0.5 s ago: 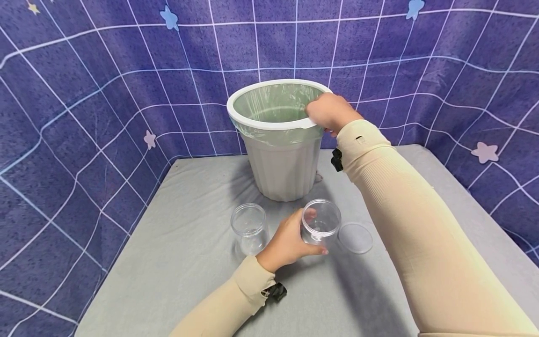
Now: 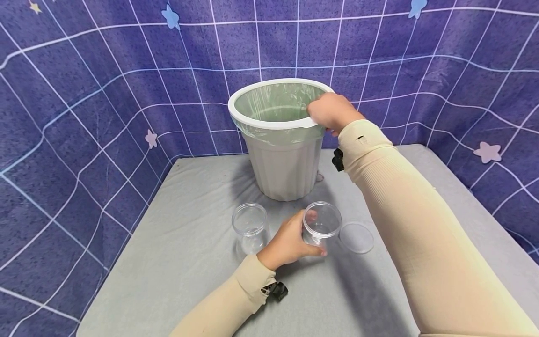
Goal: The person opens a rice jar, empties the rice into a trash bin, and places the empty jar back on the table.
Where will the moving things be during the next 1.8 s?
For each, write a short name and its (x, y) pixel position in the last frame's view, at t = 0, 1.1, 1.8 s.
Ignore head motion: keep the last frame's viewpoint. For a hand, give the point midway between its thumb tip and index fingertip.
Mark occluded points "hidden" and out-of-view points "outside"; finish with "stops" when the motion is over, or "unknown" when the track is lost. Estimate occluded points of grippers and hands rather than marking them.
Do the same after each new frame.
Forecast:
left hand: (315, 235) (314, 232) (309, 219)
right hand: (309, 114) (317, 86) (332, 98)

